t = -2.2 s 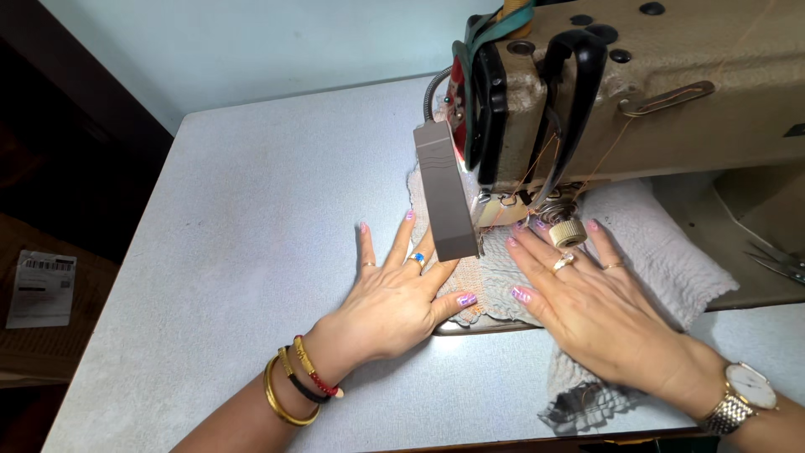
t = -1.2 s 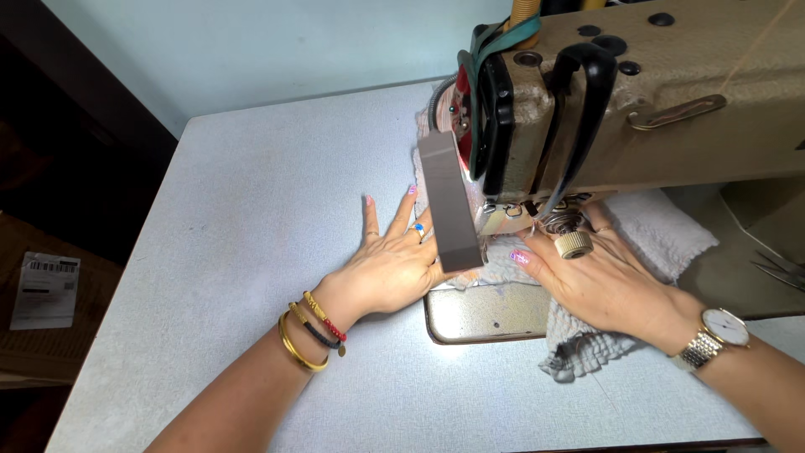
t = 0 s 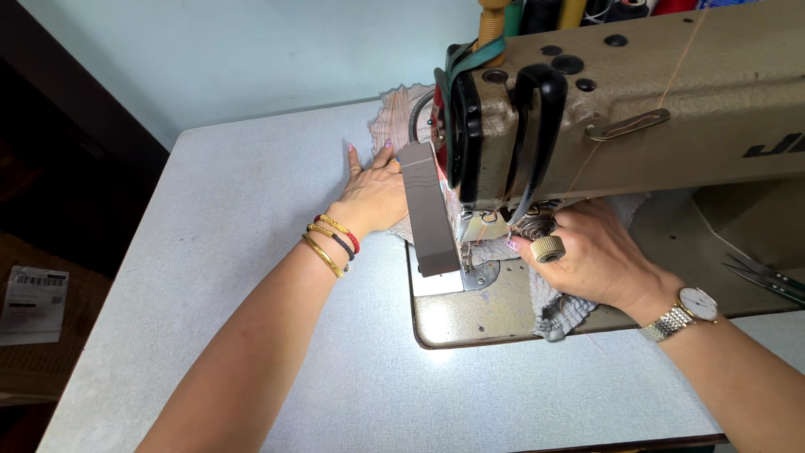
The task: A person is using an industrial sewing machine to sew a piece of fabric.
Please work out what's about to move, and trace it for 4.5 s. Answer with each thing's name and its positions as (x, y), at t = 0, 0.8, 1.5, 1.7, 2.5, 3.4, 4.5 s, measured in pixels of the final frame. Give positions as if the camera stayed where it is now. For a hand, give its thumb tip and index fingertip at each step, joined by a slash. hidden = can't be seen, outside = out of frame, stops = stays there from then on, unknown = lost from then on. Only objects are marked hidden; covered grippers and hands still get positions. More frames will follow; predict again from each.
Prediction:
grey crinkled fabric with orange stripes: (503, 245) (338, 286) (374, 356) (373, 363) (367, 360) (364, 324) (360, 319)
left hand: (411, 195)/(421, 170) (404, 362)/(368, 381) (534, 437)/(461, 289) (545, 420)/(462, 289) (540, 385)/(448, 269) (509, 332)/(470, 217) (504, 369)/(453, 276)
right hand: (516, 241)/(561, 260) (493, 285)/(506, 279) (514, 274)/(531, 256) (517, 268)/(533, 253) (510, 281)/(510, 276) (517, 282)/(492, 237) (506, 345)/(499, 279)

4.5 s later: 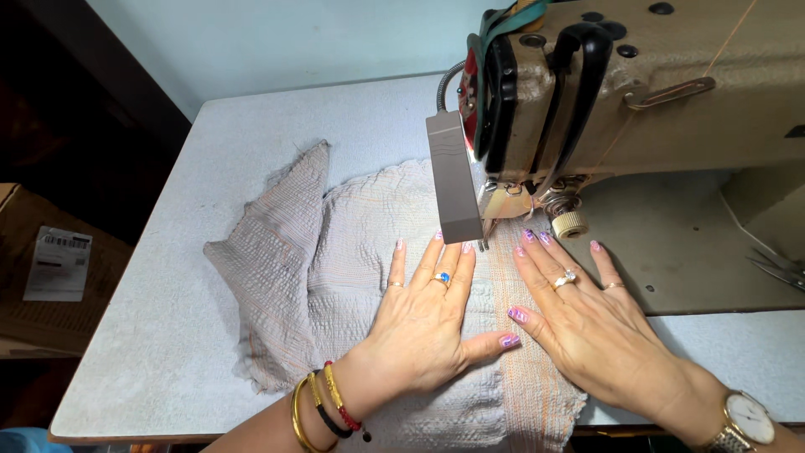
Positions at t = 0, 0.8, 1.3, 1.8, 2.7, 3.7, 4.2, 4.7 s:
grey crinkled fabric with orange stripes: (375, 287) (373, 268) (374, 246) (370, 233) (371, 218) (373, 181) (375, 171) (383, 147)
left hand: (514, 342)/(468, 250) (509, 302)/(478, 207) (505, 278)/(492, 192) (500, 272)/(497, 190) (495, 316)/(476, 226) (485, 264)/(474, 181) (461, 259)/(472, 185) (456, 238)/(477, 169)
right hand: (518, 320)/(515, 256) (520, 278)/(516, 219) (515, 251)/(525, 229) (531, 242)/(527, 228) (513, 282)/(506, 224) (510, 232)/(499, 217) (528, 252)/(506, 216) (512, 229)/(491, 223)

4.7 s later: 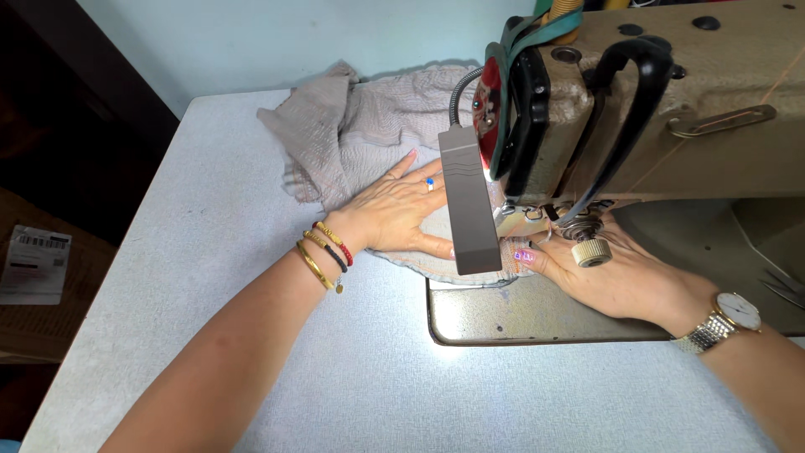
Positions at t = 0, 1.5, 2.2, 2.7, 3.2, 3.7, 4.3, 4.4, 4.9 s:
grey crinkled fabric with orange stripes: (384, 157) (337, 365) (564, 396) (574, 390) (573, 380) (566, 398) (573, 390) (573, 390) (578, 382)
left hand: (460, 256)/(483, 182) (406, 327)/(372, 330) (499, 379)/(493, 306) (511, 375)/(496, 303) (501, 383)/(486, 289) (512, 425)/(480, 302) (519, 396)/(472, 278) (519, 390)/(473, 273) (512, 358)/(477, 247)
right hand: (521, 250)/(497, 240) (507, 386)/(480, 398) (605, 303)/(603, 312) (614, 291)/(603, 296) (605, 285)/(581, 272) (547, 368)/(545, 300) (549, 342)/(543, 278) (548, 336)/(543, 272) (544, 304)/(538, 244)

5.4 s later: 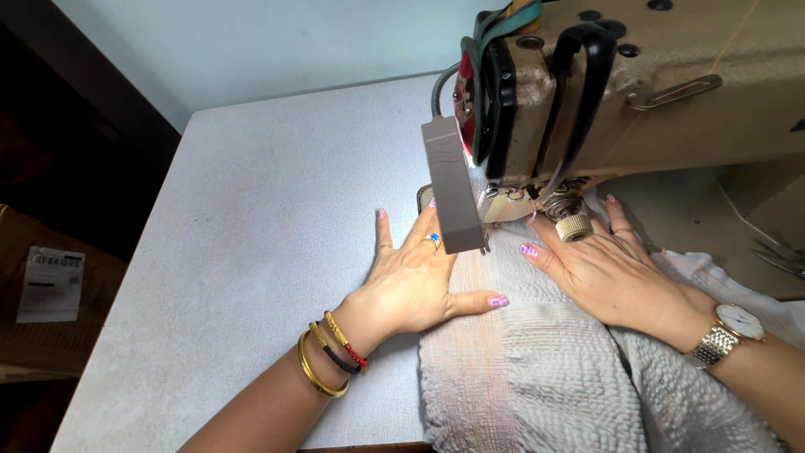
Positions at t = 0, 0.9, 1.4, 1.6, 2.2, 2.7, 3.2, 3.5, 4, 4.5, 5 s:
grey crinkled fabric with orange stripes: (579, 333) (582, 322) (597, 314) (602, 308) (612, 284) (613, 269) (632, 260) (627, 248) (622, 234) (622, 213) (619, 204)
left hand: (502, 301)/(478, 204) (496, 288)/(463, 252) (518, 340)/(469, 249) (516, 330)/(469, 244) (506, 293)/(487, 213) (498, 263)/(489, 187) (489, 280)/(470, 230) (489, 307)/(474, 236) (483, 294)/(475, 223) (475, 267)/(469, 191) (474, 233)/(459, 179)
right hand: (534, 260)/(533, 220) (529, 235)/(529, 228) (523, 314)/(511, 254) (520, 303)/(508, 245) (514, 271)/(509, 223) (514, 249)/(509, 226) (524, 264)/(511, 222) (521, 304)/(514, 248) (526, 283)/(510, 231) (519, 256)/(509, 219) (514, 234)/(519, 230)

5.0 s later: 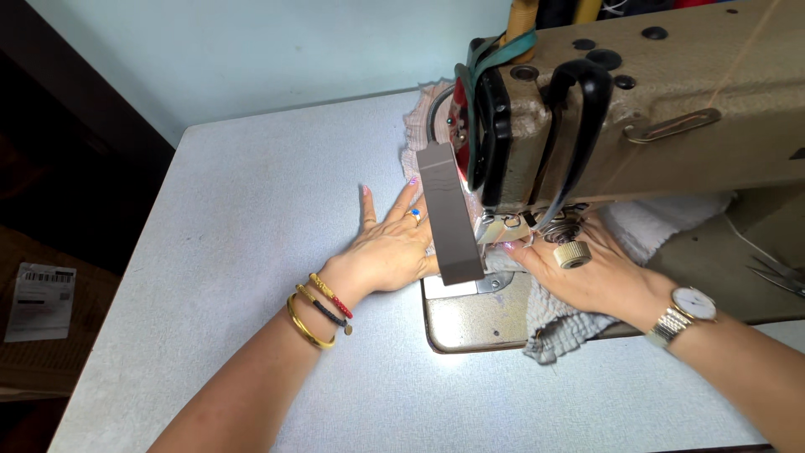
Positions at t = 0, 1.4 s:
grey crinkled fabric with orange stripes: (616, 226) (371, 373)
left hand: (470, 257)/(454, 199) (465, 352)/(444, 258)
right hand: (510, 256)/(515, 250) (505, 319)/(484, 283)

